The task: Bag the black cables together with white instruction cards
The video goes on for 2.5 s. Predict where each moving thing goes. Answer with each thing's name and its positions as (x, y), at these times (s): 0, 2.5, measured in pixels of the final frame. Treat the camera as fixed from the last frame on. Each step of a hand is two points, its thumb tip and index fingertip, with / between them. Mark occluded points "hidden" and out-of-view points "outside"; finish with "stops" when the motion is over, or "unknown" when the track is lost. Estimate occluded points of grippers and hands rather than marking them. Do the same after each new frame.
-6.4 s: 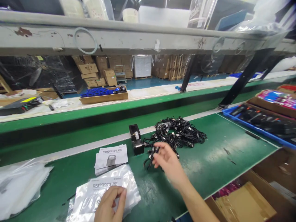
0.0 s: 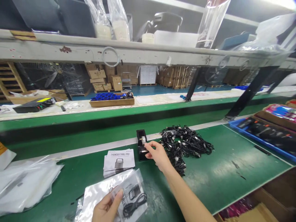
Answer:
white instruction card: (119, 160) (142, 186)
right hand: (146, 144)/(145, 149) (155, 182)/(155, 187)

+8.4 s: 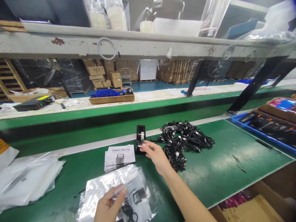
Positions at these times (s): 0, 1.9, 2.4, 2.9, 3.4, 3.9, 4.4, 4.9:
left hand: (126, 188)/(125, 187) (96, 189)/(96, 179) (109, 163)/(105, 154) (110, 164)/(109, 158) (112, 158)/(101, 156) (108, 159)/(107, 158) (108, 162)/(110, 159) (101, 161)/(100, 159)
right hand: (143, 145)/(139, 148) (132, 160)/(127, 162) (127, 166)/(123, 159) (129, 172)/(126, 160) (130, 173)/(126, 164) (129, 172)/(125, 163) (119, 169)/(116, 162) (123, 163)/(118, 161)

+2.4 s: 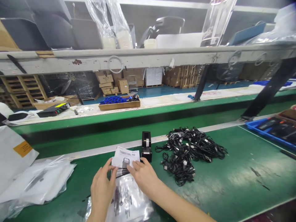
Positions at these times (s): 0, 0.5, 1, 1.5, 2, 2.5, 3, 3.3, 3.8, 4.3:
white instruction card: (126, 158) (128, 161) (127, 162) (126, 162) (126, 164) (125, 163) (145, 197) (166, 180) (165, 187) (156, 188)
stack of white instruction cards: (126, 161) (127, 163) (126, 164) (125, 164) (126, 167) (125, 164) stops
left hand: (116, 168)/(112, 159) (116, 169)/(116, 163) (119, 163)/(108, 160) (115, 164)/(115, 163) (115, 167)/(117, 164) (109, 165)/(107, 164) (134, 190)/(133, 183) (138, 188)/(134, 192) (136, 196)/(131, 201) (134, 199)/(135, 207)
right hand: (133, 172)/(129, 164) (135, 178)/(133, 166) (136, 180)/(132, 171) (135, 179)/(132, 169) (125, 175)/(122, 167) (129, 168)/(125, 167) (154, 196)/(150, 186) (174, 184)/(177, 196) (176, 190)/(177, 196) (167, 193)/(169, 201)

